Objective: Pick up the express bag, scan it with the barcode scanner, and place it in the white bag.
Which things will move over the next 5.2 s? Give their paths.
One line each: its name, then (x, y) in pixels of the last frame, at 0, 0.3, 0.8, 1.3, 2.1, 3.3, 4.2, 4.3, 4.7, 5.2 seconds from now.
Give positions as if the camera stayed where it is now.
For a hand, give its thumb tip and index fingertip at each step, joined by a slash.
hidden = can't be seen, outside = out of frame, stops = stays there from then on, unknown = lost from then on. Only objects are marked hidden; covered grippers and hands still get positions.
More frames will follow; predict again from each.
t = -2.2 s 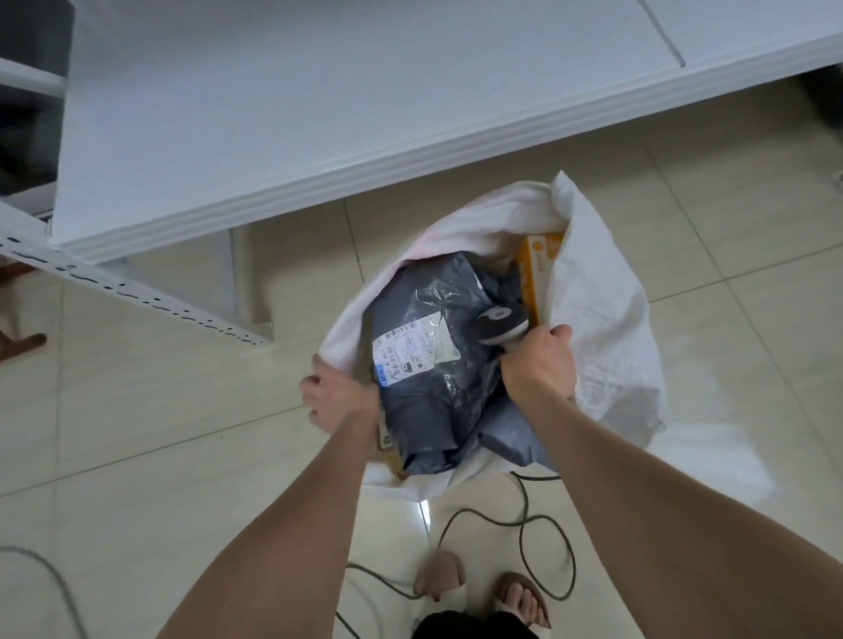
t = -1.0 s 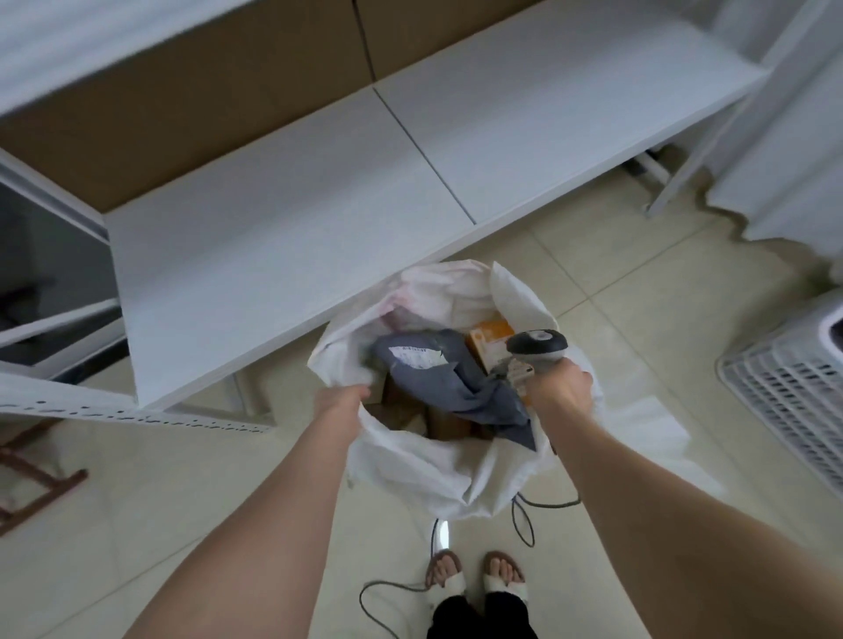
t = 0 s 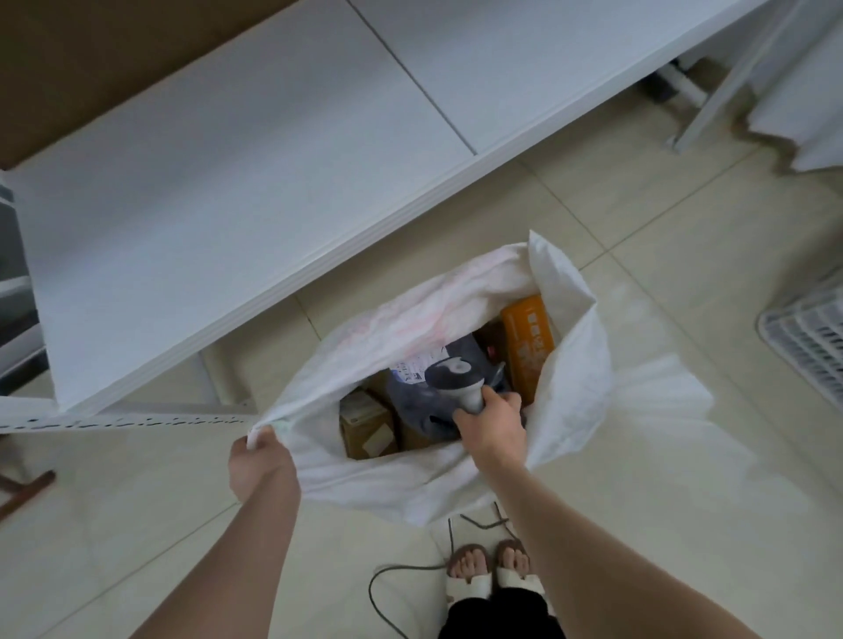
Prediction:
white woven sack: (441, 389) (448, 384) (454, 386) (457, 384) (402, 406) (431, 411) (454, 414) (454, 414) (448, 410) (442, 408)
corded barcode scanner: (465, 393) (535, 359) (537, 354) (567, 367) (574, 340) (506, 374) (464, 391) (471, 386) (501, 395) (465, 401)
dark gray express bag: (435, 389) (435, 389) (435, 389) (435, 389) (435, 389) (439, 418) (433, 432) (434, 434) (416, 402) (416, 402)
left hand: (258, 432)/(259, 441) (268, 426)/(273, 435) (275, 413)/(279, 425) (287, 412)/(285, 438) (188, 433)/(198, 440) (425, 445)/(402, 425) (410, 442)/(398, 398) (417, 434)/(397, 402) (336, 320)/(357, 322) (323, 311)/(338, 311)
right hand: (460, 408)/(470, 399) (533, 373)/(544, 358) (538, 364)/(545, 356) (563, 375)/(571, 375) (569, 365)/(562, 356) (504, 385)/(520, 376) (455, 402)/(462, 395) (463, 398)/(469, 393) (487, 409)/(498, 403) (454, 420)/(470, 401)

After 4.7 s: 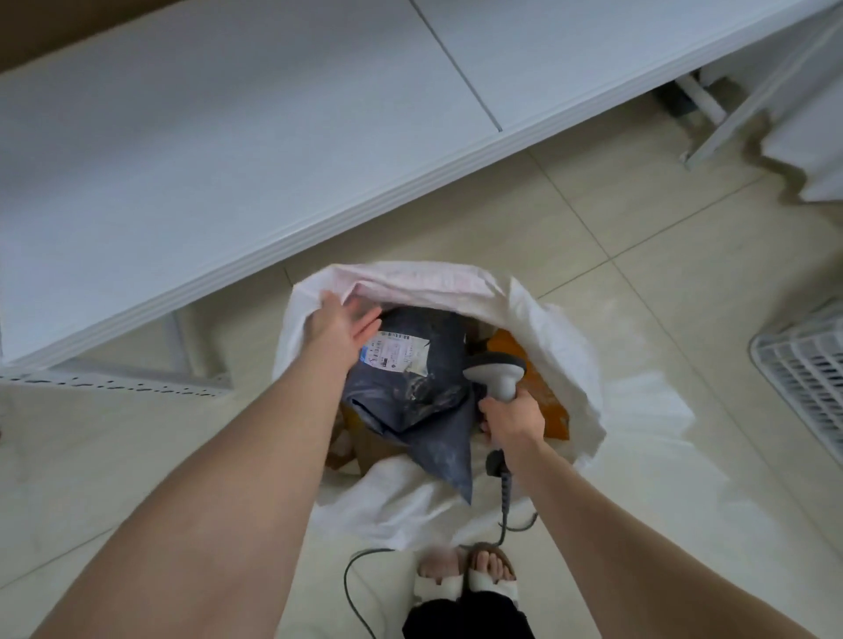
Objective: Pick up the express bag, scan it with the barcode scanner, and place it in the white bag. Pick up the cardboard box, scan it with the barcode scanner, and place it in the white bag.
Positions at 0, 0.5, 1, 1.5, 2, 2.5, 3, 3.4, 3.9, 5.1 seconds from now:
white woven sack: (441, 402) (434, 400) (433, 396) (470, 378) stops
corded barcode scanner: (499, 391) (459, 395) (424, 392) (481, 421) outside outside outside outside outside hidden
left hand: (331, 292)/(353, 298) (317, 282)/(334, 284) (334, 302)/(341, 313) (419, 327)/(404, 350) (726, 327)/(719, 321) outside outside outside outside unknown
right hand: (483, 405)/(494, 399) (446, 413)/(463, 395) (418, 412)/(432, 391) (465, 417)/(483, 428) (828, 442)/(838, 450) outside outside outside outside unknown

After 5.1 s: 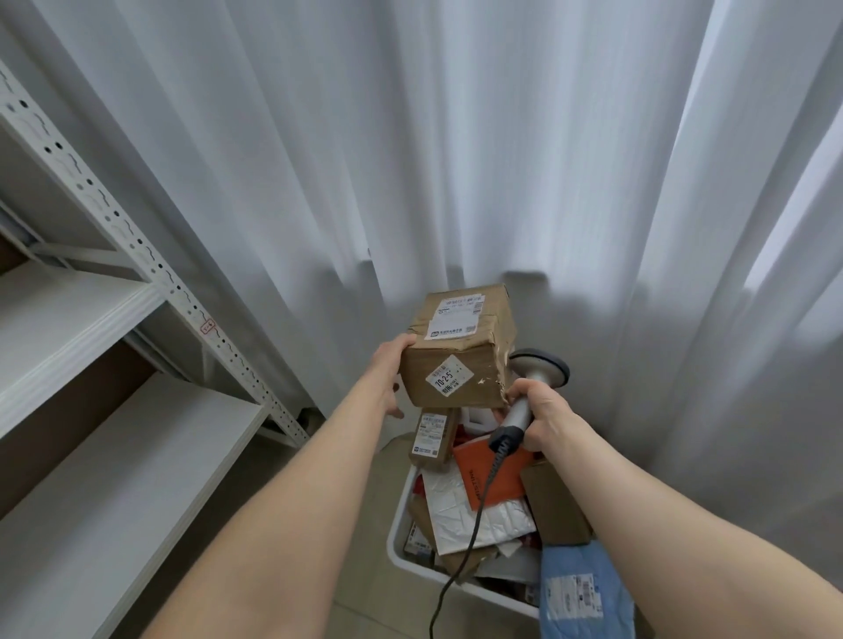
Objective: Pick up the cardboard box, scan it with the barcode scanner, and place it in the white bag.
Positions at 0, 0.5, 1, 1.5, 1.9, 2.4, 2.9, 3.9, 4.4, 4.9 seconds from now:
corded barcode scanner: (527, 395) (533, 390) (553, 371) (532, 374) (517, 383) (477, 384) (443, 398) outside outside outside
large labeled cardboard box: (460, 347) (469, 340) (483, 348) (463, 363) (443, 377) (416, 382) (395, 387) outside outside outside
left hand: (423, 339)/(418, 351) (440, 311)/(434, 351) (448, 370)/(450, 369) (441, 390)/(416, 369) (421, 407)/(396, 386) (395, 415)/(371, 399) (369, 421)/(347, 407) outside outside outside
right hand: (502, 401)/(509, 394) (508, 403)/(514, 387) (522, 369)/(538, 362) (509, 371)/(514, 368) (489, 380)/(493, 380) (450, 386)/(451, 384) (417, 404)/(419, 401) outside outside outside

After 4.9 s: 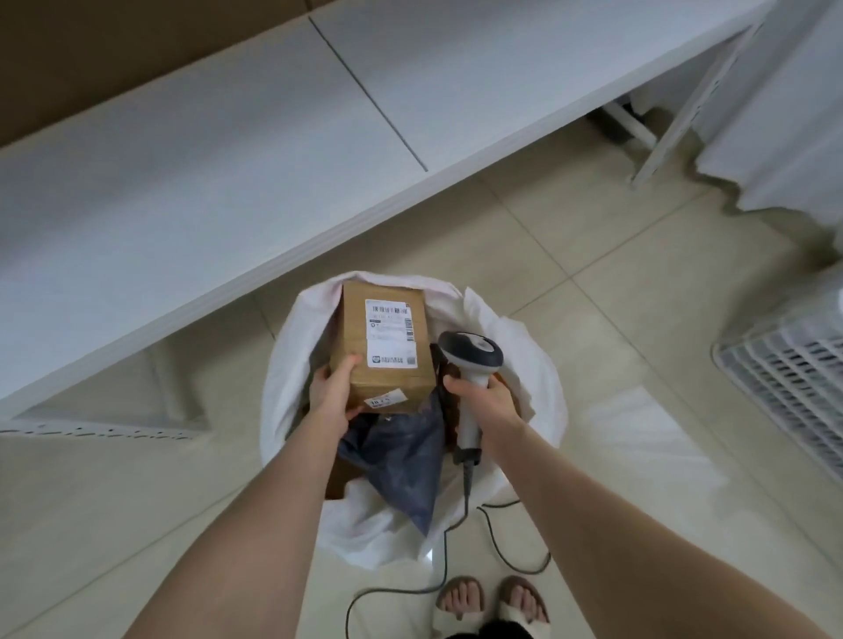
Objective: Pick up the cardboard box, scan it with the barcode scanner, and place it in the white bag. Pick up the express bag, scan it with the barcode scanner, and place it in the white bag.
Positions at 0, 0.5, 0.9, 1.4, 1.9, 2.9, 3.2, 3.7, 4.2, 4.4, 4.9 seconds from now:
corded barcode scanner: (470, 385) (461, 398) (632, 402) outside outside outside outside hidden hidden hidden hidden
large labeled cardboard box: (387, 345) (370, 367) (364, 351) stops
left hand: (359, 354)/(337, 364) (340, 387)/(326, 388) (469, 333)/(467, 332) outside outside outside outside outside outside outside unknown
right hand: (445, 377)/(455, 374) (432, 397)/(442, 391) (586, 379)/(593, 387) outside outside outside outside outside unknown

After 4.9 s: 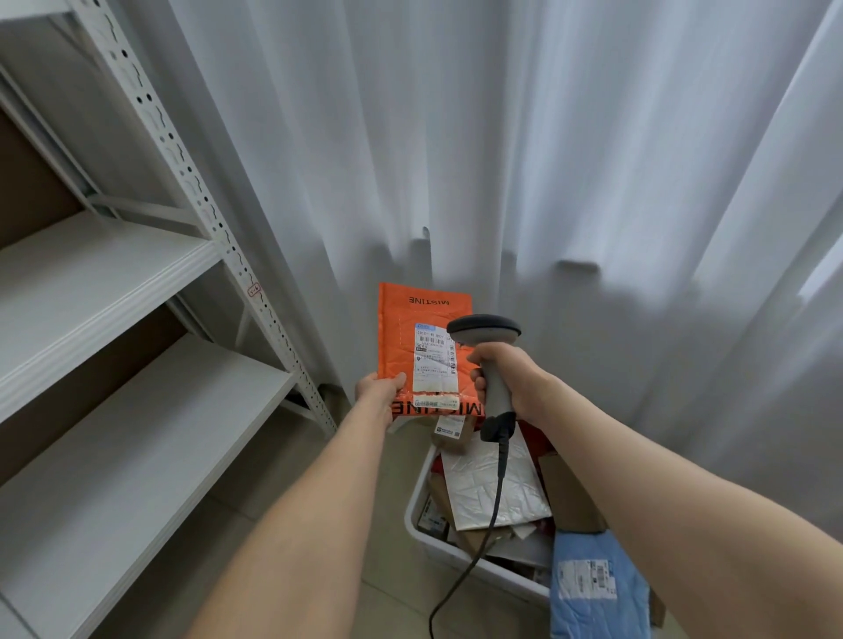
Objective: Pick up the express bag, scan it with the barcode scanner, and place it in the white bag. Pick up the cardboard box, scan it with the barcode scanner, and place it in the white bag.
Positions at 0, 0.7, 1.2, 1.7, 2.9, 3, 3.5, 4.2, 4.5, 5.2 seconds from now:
corded barcode scanner: (491, 365) (420, 520) outside outside outside outside (500, 583) (495, 430) (481, 427) (502, 415)
orange express bag: (425, 350) (336, 479) outside outside outside stops
small oblong cardboard box: (453, 430) (453, 430) (453, 430) (453, 430) (453, 430) (453, 430) (453, 430) (453, 430) (458, 417) (470, 405)
left hand: (406, 378)/(401, 376) (312, 553)/(301, 535) outside outside outside outside (429, 549)/(423, 530) (445, 419)/(432, 419) (447, 413)/(426, 416) (463, 412)/(458, 414)
right hand: (468, 365)/(472, 365) (390, 528)/(399, 517) outside outside outside outside (474, 575)/(474, 576) (480, 428)/(481, 429) (471, 420)/(473, 422) (486, 413)/(491, 411)

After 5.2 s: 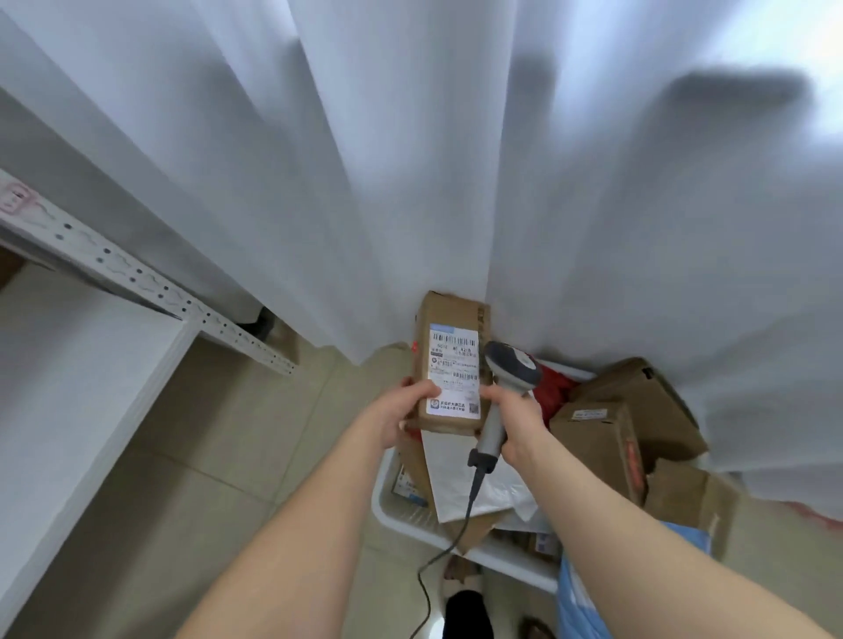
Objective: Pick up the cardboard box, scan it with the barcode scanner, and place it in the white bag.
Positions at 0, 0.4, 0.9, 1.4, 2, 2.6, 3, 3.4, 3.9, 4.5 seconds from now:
corded barcode scanner: (503, 395) (594, 460) outside hidden outside outside outside outside outside outside
small oblong cardboard box: (452, 362) (458, 369) (476, 458) (376, 506) (158, 625) outside outside outside outside hidden
left hand: (438, 393)/(431, 388) (455, 459)/(431, 415) outside/(446, 593) outside outside unknown
right hand: (477, 394)/(484, 388) (549, 477)/(547, 462) outside unknown

